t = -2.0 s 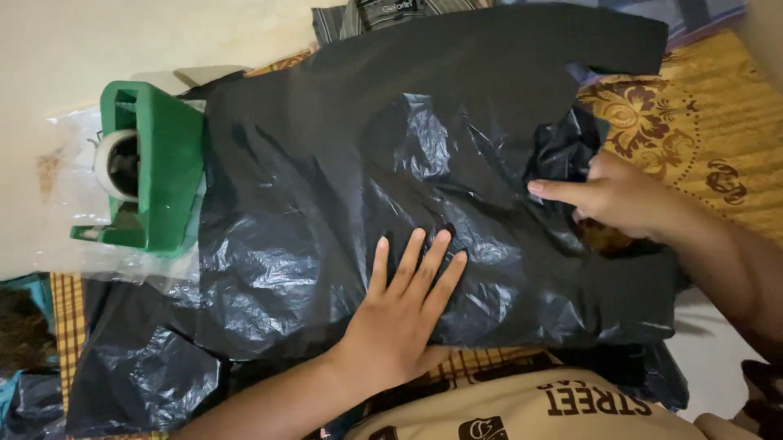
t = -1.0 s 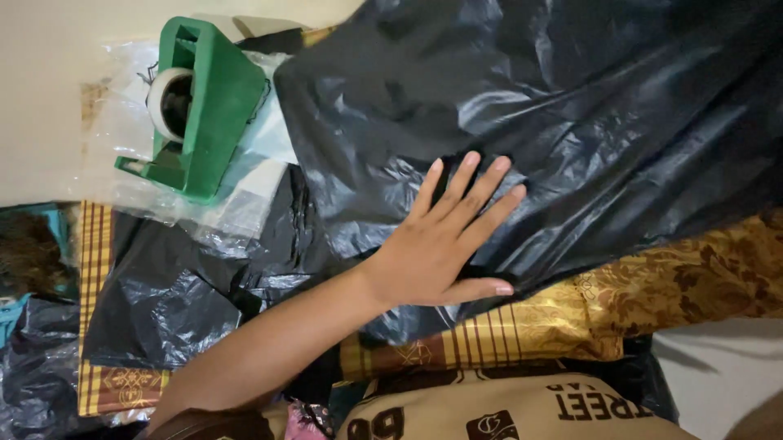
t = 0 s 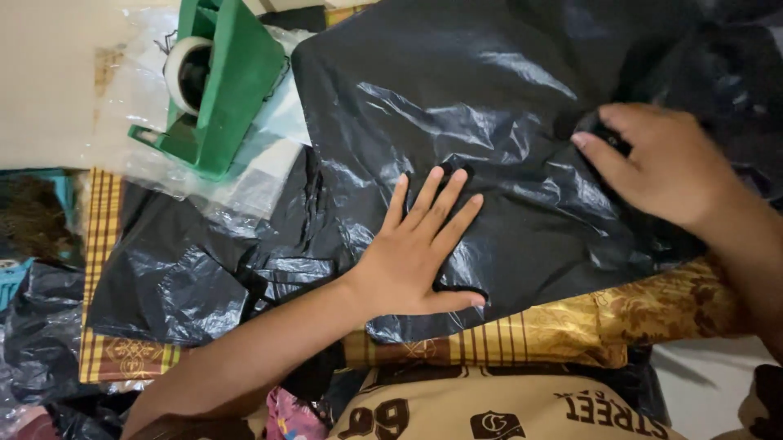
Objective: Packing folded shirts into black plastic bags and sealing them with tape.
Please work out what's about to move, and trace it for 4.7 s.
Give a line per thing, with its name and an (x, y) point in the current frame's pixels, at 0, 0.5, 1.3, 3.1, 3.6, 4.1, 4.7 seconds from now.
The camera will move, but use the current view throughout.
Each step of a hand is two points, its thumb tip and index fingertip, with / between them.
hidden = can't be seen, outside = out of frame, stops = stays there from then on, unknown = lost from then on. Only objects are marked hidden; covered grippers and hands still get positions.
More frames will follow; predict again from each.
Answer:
black plastic bag with shirt inside: (520, 153) (498, 147) (532, 141) (577, 92) (577, 73) (586, 71) (579, 83)
left hand: (482, 299)/(475, 197) (482, 297)/(466, 190) (480, 288)/(455, 189) (557, 206)/(560, 116) (515, 81)/(503, 10) (564, 78)/(579, 4) (568, 79)/(584, 4)
right hand: (589, 142)/(608, 140) (508, 178)/(527, 170) (716, 80)/(744, 65) unknown

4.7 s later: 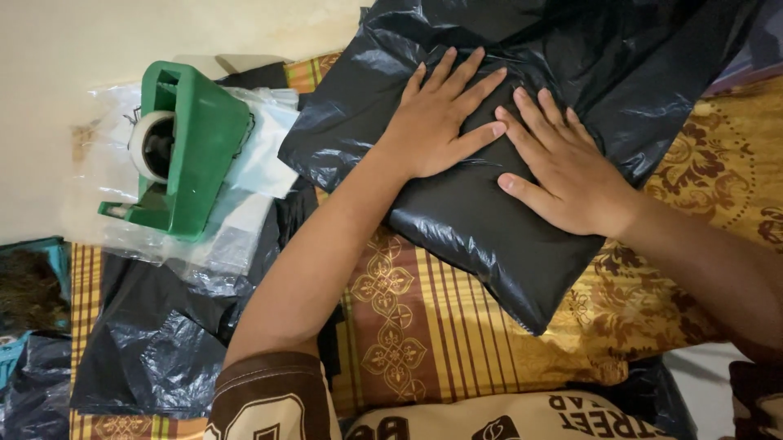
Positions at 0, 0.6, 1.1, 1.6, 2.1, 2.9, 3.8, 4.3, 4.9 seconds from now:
black plastic bag with shirt inside: (508, 134) (507, 133) (507, 134) (507, 134) (508, 154) (495, 216) (482, 223) (548, 219) (590, 187)
left hand: (498, 132)/(500, 72) (499, 131)/(500, 73) (497, 132)/(499, 74) (498, 129)/(498, 73) (424, 270)/(440, 213) (324, 307)/(347, 283) (331, 311)/(345, 297) (471, 209)/(514, 184) (486, 41)/(460, 27)
right hand: (506, 178)/(506, 111) (506, 178)/(506, 114) (505, 178)/(505, 115) (504, 180)/(504, 115) (582, 133)/(542, 101) (504, 269)/(492, 196) (484, 271)/(476, 190) (535, 438)/(547, 272) (637, 297)/(640, 268)

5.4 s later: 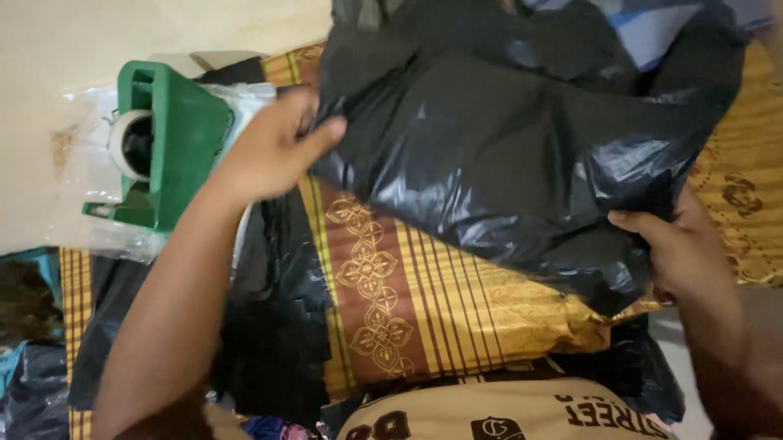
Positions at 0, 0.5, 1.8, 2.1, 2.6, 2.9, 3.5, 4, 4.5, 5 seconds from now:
black plastic bag with shirt inside: (502, 159) (435, 271) (460, 247) stops
left hand: (338, 132)/(327, 135) (240, 227)/(248, 208) (454, 313)/(436, 204) (454, 313)/(439, 205) (453, 313)/(438, 208) stops
right hand: (620, 223)/(627, 182) (563, 225)/(560, 204) (521, 309)/(495, 204) (518, 310)/(496, 207) (516, 309)/(494, 207) (515, 309)/(494, 209) (514, 308)/(492, 210) stops

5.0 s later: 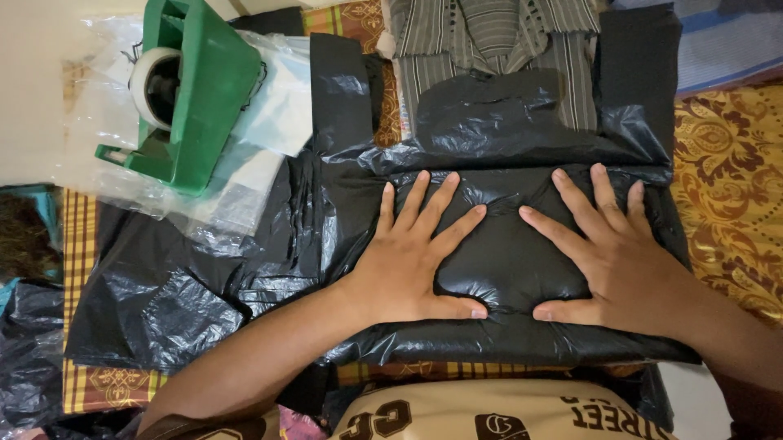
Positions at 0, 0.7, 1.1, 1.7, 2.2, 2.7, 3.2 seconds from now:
black plastic bag with shirt inside: (498, 251) (498, 252) (497, 251) (498, 245) (494, 235) (491, 227) (498, 229)
left hand: (480, 313)/(479, 208) (479, 313)/(479, 209) (479, 311)/(478, 208) (478, 304)/(478, 203) (332, 154)/(311, 134) (328, 147)/(327, 148) (335, 153)/(332, 152)
right hand: (537, 315)/(528, 215) (537, 315)/(527, 216) (537, 316)/(526, 215) (540, 309)/(530, 210) (645, 148)/(676, 110) (618, 164)/(616, 137) (632, 149)/(633, 106)

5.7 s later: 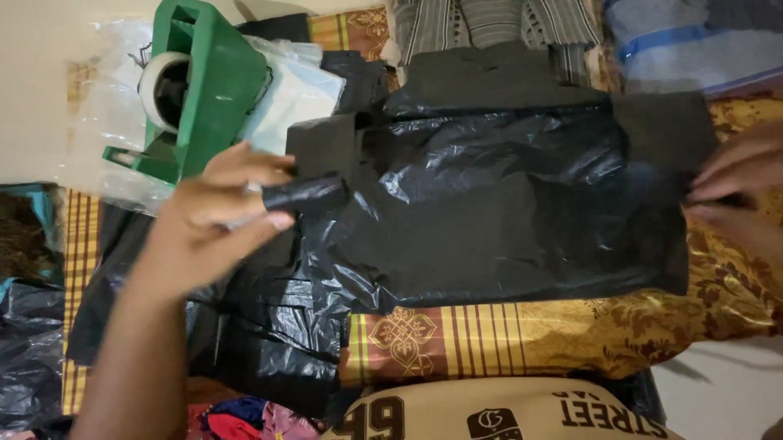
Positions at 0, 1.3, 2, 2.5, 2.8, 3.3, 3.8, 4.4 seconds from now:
black plastic bag with shirt inside: (495, 202) (489, 201) (493, 208) (486, 211) (485, 217) (487, 220) (488, 216) (489, 214)
left hand: (289, 224)/(289, 219) (344, 130)/(325, 106) (419, 132)/(416, 119) (421, 203)/(431, 186) (427, 212)/(434, 204) (436, 212)/(436, 180) (431, 287)/(450, 175) (431, 286)/(450, 176)
right hand: (719, 224)/(695, 193) (504, 93)/(530, 58) (519, 130)/(514, 103) (525, 190)/(502, 177) (515, 207)/(511, 195) (541, 195)/(521, 137) (532, 279)/(486, 182) (525, 272)/(485, 183)

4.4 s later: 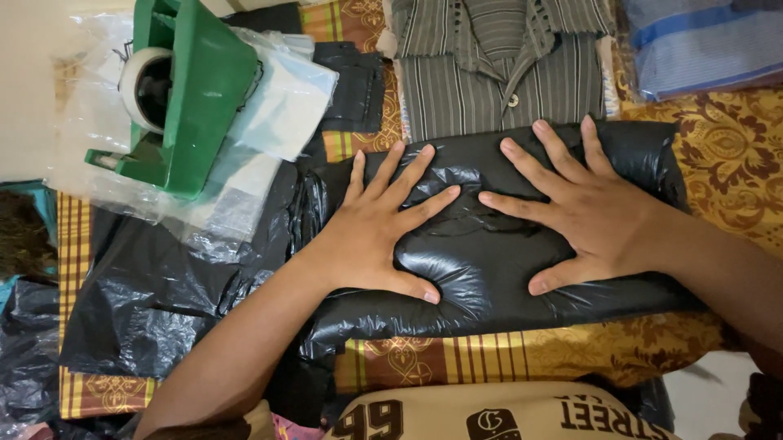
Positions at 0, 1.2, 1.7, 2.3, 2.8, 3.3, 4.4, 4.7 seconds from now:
black plastic bag with shirt inside: (495, 232) (495, 233) (495, 240) (482, 236) (476, 240) stops
left hand: (434, 307)/(454, 192) (435, 307)/(454, 196) (403, 283)/(442, 186) (339, 271)/(343, 246) (82, 144)/(70, 155) (110, 150)/(117, 160) (82, 162)/(96, 185) (93, 172)/(114, 175)
right hand: (532, 292)/(491, 198) (532, 291)/(490, 201) (539, 283)/(496, 198) (577, 241)/(532, 207) (546, 274)/(510, 220) (550, 275)/(510, 220) (530, 273)/(499, 214) (530, 278)/(499, 216)

